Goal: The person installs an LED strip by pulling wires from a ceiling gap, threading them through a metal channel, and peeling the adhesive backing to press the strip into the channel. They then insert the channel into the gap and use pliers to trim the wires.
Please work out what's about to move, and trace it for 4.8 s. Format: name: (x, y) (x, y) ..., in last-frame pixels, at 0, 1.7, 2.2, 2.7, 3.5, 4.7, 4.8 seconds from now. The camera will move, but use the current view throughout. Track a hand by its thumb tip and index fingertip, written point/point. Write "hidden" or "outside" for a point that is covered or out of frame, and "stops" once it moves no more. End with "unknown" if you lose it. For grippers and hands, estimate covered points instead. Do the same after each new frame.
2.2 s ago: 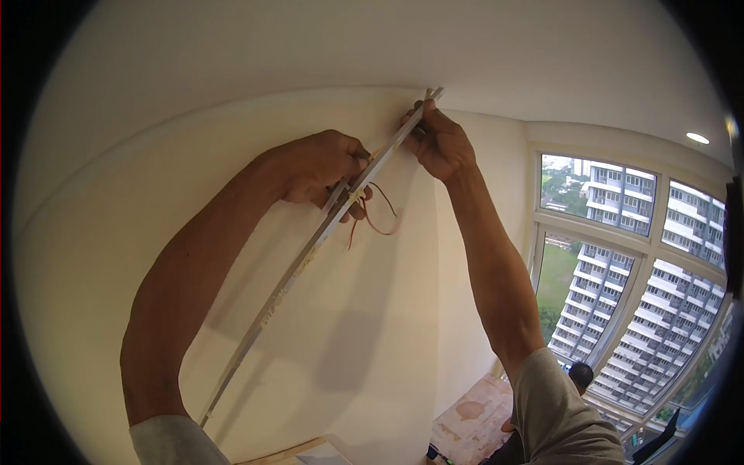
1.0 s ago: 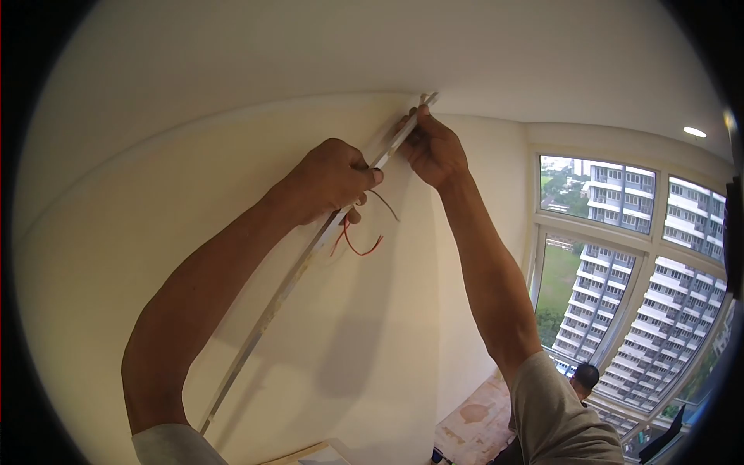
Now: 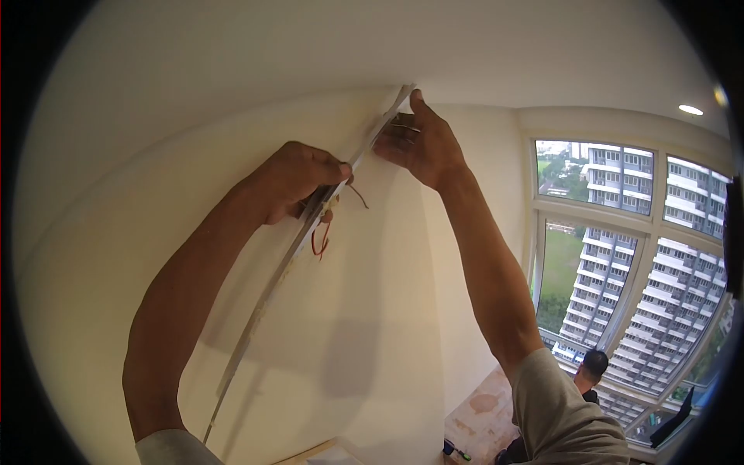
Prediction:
long aluminium channel with red and black wires: (288, 258) hidden hidden (127, 389) (134, 353) (265, 191) (274, 185)
yellow LED strip with wire leads: (366, 145) hidden hidden hidden hidden (354, 106) (355, 106)

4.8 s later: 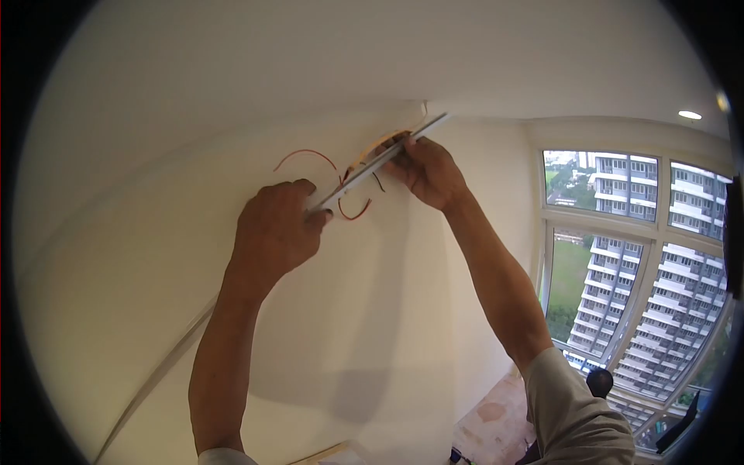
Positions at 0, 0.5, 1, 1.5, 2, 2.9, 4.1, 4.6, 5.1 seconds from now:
long aluminium channel with red and black wires: (314, 210) (309, 208) (305, 210) (307, 214) (293, 218) (290, 212) (311, 185) hidden hidden
yellow LED strip with wire leads: (387, 139) (385, 138) (392, 162) (436, 160) (395, 139) (458, 163) stops
left hand: (321, 219)/(305, 198) (315, 214)/(299, 207) (313, 212)/(298, 209) (312, 218)/(298, 212) (305, 222)/(291, 217) (306, 213)/(290, 209) (301, 198)/(281, 186) unknown
right hand: (412, 133)/(391, 135) (417, 148)/(426, 155) (406, 164)/(403, 157) (435, 165)/(441, 153) (368, 178)/(358, 158) (468, 304)/(462, 301) (475, 461)/outside unknown

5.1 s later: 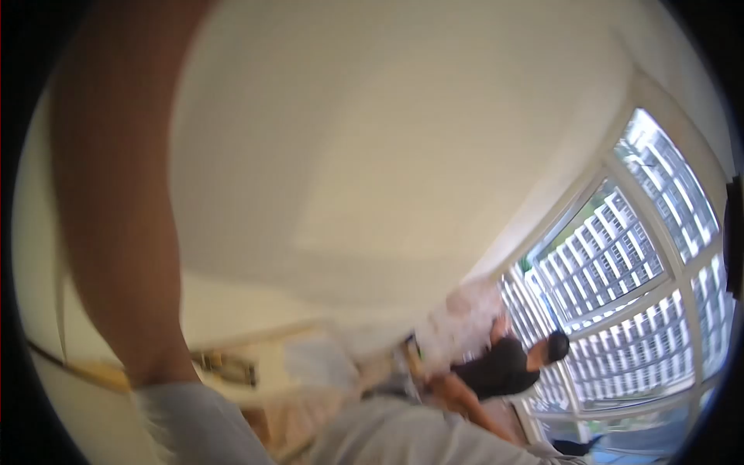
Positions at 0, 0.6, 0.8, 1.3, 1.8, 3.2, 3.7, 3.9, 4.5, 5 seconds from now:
long aluminium channel with red and black wires: hidden (454, 10) (459, 22) outside outside outside outside hidden outside outside
yellow LED strip with wire leads: (675, 82) (675, 82) (675, 82) (665, 46) (670, 44) hidden hidden hidden outside hidden
left hand: outside (457, 22)/(435, 0) (466, 26)/(449, 5) outside outside outside unknown
right hand: (424, 384)/(429, 387) (412, 366)/(414, 367) (530, 276)/(534, 265) (666, 44)/(660, 42) (674, 52)/(671, 45) unknown

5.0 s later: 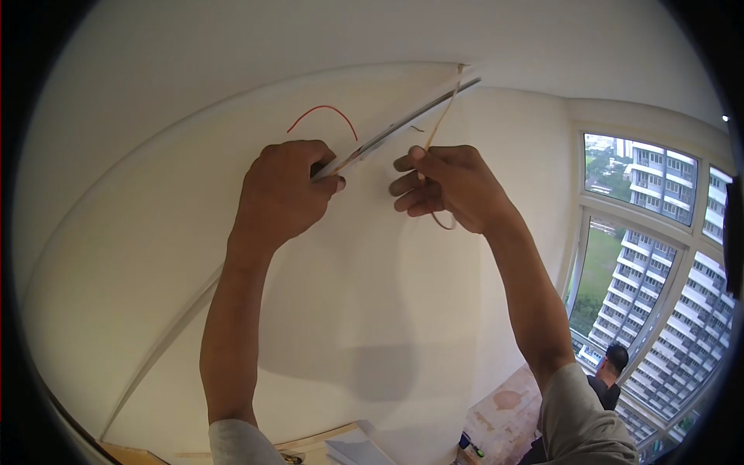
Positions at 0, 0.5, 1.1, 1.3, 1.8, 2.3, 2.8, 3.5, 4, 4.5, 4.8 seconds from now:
long aluminium channel with red and black wires: (320, 176) (351, 214) (361, 220) (312, 267) (286, 313) (258, 362) (255, 398) (286, 428) (362, 397) (370, 383) (365, 389)
yellow LED strip with wire leads: (437, 126) (442, 129) (452, 140) (463, 136) (494, 124) (522, 139) (528, 152) hidden hidden (541, 128) (541, 128)
left hand: (332, 185)/(322, 175) (358, 218)/(343, 203) (359, 247)/(356, 214) (390, 295)/(380, 275) (366, 295)/(356, 262) (370, 292)/(377, 274) (391, 325)/(407, 318) (412, 366)/(423, 364) (408, 400)/(402, 386) (407, 401)/(397, 381) (406, 409)/(393, 387)
right hand: (413, 142)/(403, 169) (416, 173)/(413, 168) (415, 192)/(410, 183) (428, 193)/(424, 186) (486, 177)/(481, 187) (513, 177)/(507, 184) (532, 197)/(526, 176) (549, 277)/(546, 269) (514, 321)/(512, 316) (492, 321)/(500, 325) (482, 326)/(499, 331)

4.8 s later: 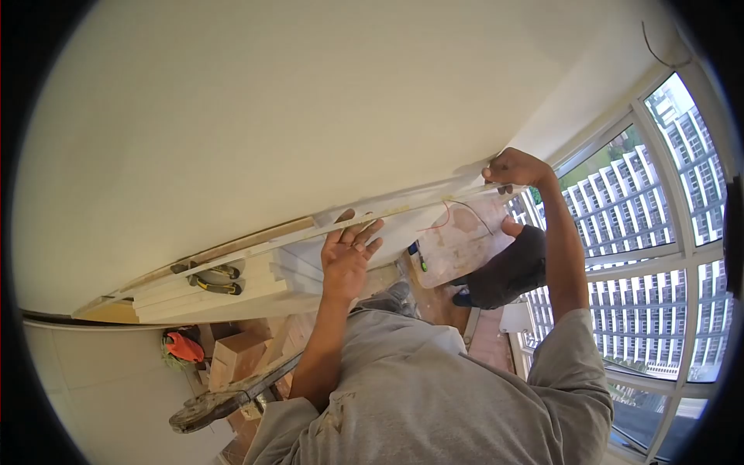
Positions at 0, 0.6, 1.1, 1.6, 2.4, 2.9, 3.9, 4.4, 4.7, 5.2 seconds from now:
long aluminium channel with red and black wires: (314, 232) (262, 236) (219, 261) (216, 272) (420, 222) (420, 222) (420, 222) (420, 222) (420, 222) (355, 227)
left hand: (361, 249)/(352, 211) (326, 236)/(332, 207) (329, 230)/(334, 214) (326, 238)/(331, 219) (386, 289)/(391, 273) (450, 307)/(445, 310) (459, 287)/(445, 304) (451, 285)/(458, 288) (441, 215)/(466, 185) (425, 217)/(435, 186)
right hand: (483, 172)/(496, 185) (506, 162)/(522, 167) (499, 191)/(502, 193) (509, 194)/(509, 190) (599, 203)/(582, 192) (489, 309)/(483, 310) (472, 261)/(469, 279) (479, 268)/(471, 280) (470, 257)/(463, 251) (449, 231)/(441, 225)

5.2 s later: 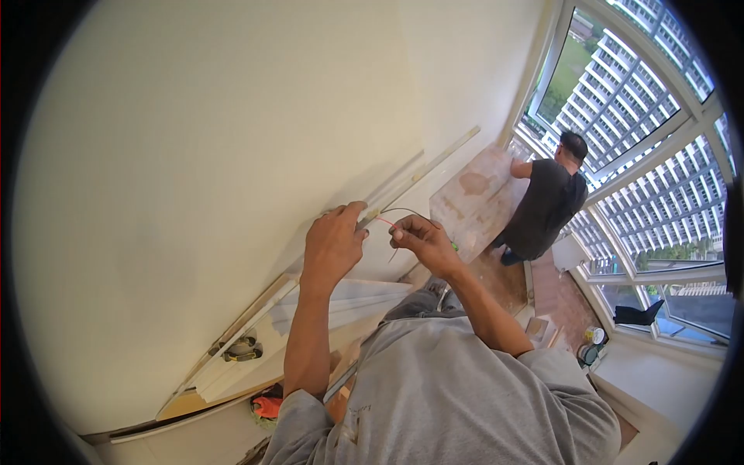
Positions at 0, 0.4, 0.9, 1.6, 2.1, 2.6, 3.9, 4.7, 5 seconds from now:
long aluminium channel with red and black wires: (296, 274) (288, 266) (301, 264) (275, 269) (350, 238) stops
left hand: (363, 235)/(361, 205) (359, 211)/(356, 189) (364, 216)/(364, 200) (355, 229)/(342, 204) (344, 234)/(331, 215) unknown
right hand: (393, 235)/(391, 229) (414, 190)/(411, 190) (438, 206)/(434, 194) (450, 244)/(446, 240) (520, 300)/(523, 301) (516, 274)/(519, 275) (468, 262)/(470, 263) (481, 273)/(481, 275) (466, 281)/(470, 282)

